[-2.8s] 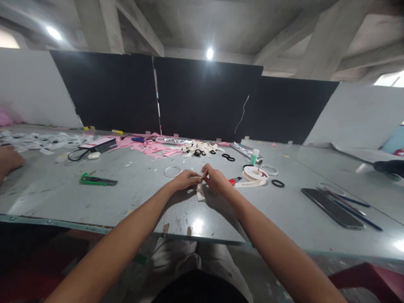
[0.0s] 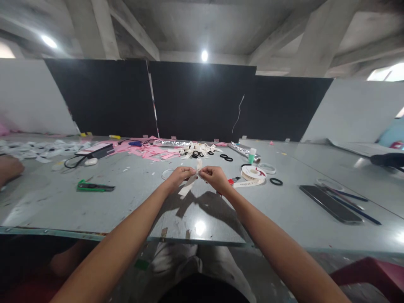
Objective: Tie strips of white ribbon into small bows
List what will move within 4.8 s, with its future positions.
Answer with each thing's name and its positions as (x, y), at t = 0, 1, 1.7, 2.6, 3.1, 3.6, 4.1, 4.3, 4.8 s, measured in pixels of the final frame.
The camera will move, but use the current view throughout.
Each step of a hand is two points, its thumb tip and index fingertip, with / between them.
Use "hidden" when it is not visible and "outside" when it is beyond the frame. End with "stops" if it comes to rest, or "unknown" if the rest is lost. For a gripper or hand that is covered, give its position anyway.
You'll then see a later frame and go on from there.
left hand: (197, 171)/(196, 177) (199, 172)/(198, 175) (199, 173)/(198, 174) (197, 166)/(197, 167) (198, 168)/(197, 168) (198, 170)/(198, 169) (200, 171)/(200, 171) (200, 170)/(199, 171) (198, 168)/(198, 168)
right hand: (199, 173)/(200, 177) (200, 173)/(202, 177) (201, 173)/(203, 177) (202, 168)/(201, 170) (199, 169)/(198, 172) (199, 169)/(200, 170) stops

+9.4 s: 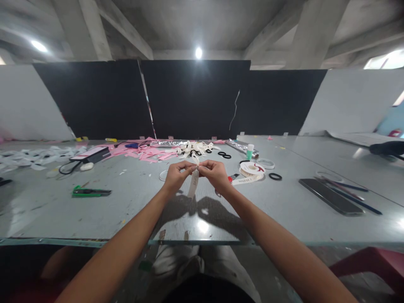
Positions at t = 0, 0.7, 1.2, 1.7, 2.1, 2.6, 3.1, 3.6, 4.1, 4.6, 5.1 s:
white ribbon bow: (196, 172) (196, 172) (197, 172) (196, 172) (196, 171) (196, 172) (196, 166) (198, 162) (195, 173) (198, 177) (200, 175)
left hand: (196, 167)/(196, 168) (196, 167)/(197, 168) (197, 168)/(197, 168) (196, 167)/(197, 168) (197, 168)/(196, 171) (194, 167)/(195, 169) (187, 161)/(188, 164) (185, 168)/(188, 169) (195, 168)/(195, 171) (195, 170)/(196, 173) (197, 174)/(198, 177)
right hand: (196, 167)/(198, 167) (196, 167)/(197, 167) (197, 168)/(198, 168) (197, 168)/(198, 167) (198, 169)/(196, 168) (197, 168)/(197, 167) (200, 163)/(201, 164) (205, 161)/(205, 163) (198, 170)/(200, 170) (200, 170)/(203, 175) (203, 165)/(204, 169)

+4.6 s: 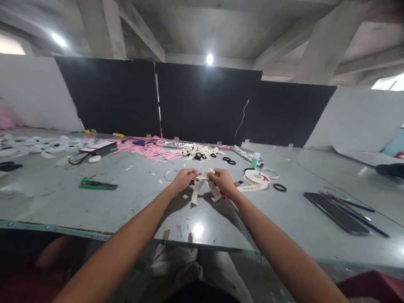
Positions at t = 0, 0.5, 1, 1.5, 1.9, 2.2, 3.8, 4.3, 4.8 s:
white ribbon bow: (203, 180) (206, 179) (202, 180) (202, 183) (196, 185) (197, 185) (186, 178) stops
black hair tie: (231, 162) (231, 162) hidden hidden hidden hidden (195, 172) stops
left hand: (202, 173)/(202, 176) (203, 177)/(203, 180) (201, 179)/(203, 176) (203, 182)/(205, 181) (195, 184)/(196, 185) (195, 184)/(197, 185) (191, 171)/(195, 170) (192, 167)/(196, 172) unknown
right hand: (207, 173)/(209, 178) (210, 168)/(210, 173) (232, 164)/(232, 161) (225, 162)/(224, 158) (208, 160)/(207, 156) (203, 158)/(202, 155) (198, 175)/(198, 172) stops

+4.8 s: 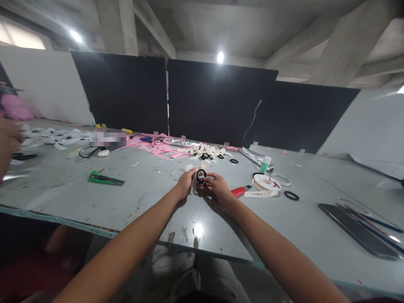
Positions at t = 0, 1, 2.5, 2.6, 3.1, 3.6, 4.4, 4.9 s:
white ribbon bow: (194, 179) (202, 173) (209, 170) (212, 170) (222, 160) stops
red utility knife: (239, 192) (239, 192) (239, 192) (239, 192) (239, 192) (239, 192) (237, 189) (225, 179)
black hair tie: (201, 176) (201, 179) (211, 172) (213, 172) (221, 165) (221, 163) stops
black hair tie: (257, 174) (257, 174) (257, 174) (257, 174) (257, 174) (257, 174) (257, 162) (251, 164)
right hand: (203, 179)/(203, 175) (209, 173)/(209, 172) (206, 173)/(207, 169) (208, 171)/(209, 170) (223, 158)/(222, 163) unknown

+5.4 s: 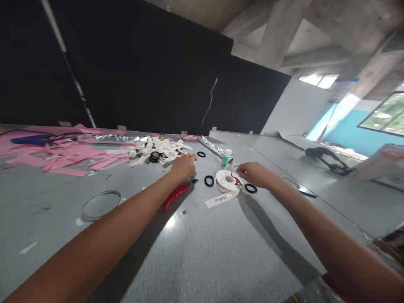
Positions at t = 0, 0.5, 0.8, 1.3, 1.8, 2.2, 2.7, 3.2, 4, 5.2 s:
red utility knife: (177, 194) (177, 194) (177, 194) (177, 194) (177, 194) (177, 194) (177, 194) (177, 194) (175, 195) (276, 287)
white ribbon spool: (228, 181) (228, 181) (228, 181) (226, 180) (236, 196) (241, 209) (244, 217) (242, 218) (251, 229) (245, 233)
black hair tie: (251, 188) (245, 176) (208, 173) stops
black hair tie: (201, 154) (203, 155) (212, 164) stops
printed white ribbon strip: hidden hidden hidden hidden (226, 229) (219, 241) (161, 256) (139, 237) (89, 291) outside
left hand: (193, 165)/(197, 160) (202, 160)/(203, 156) (203, 163)/(203, 162) (223, 195)/(214, 190) (201, 226)/(208, 216) (196, 235)/(198, 229) outside outside (197, 262)/(194, 255) (238, 248)/(235, 257)
right hand: (239, 174)/(237, 176) (243, 179)/(242, 179) (209, 173)/(210, 173) (231, 186)/(224, 182) (247, 207)/(233, 197) (246, 226)/(237, 212) (252, 233)/(239, 216) (247, 234)/(236, 217) (188, 207)/(182, 196) outside/(268, 298)

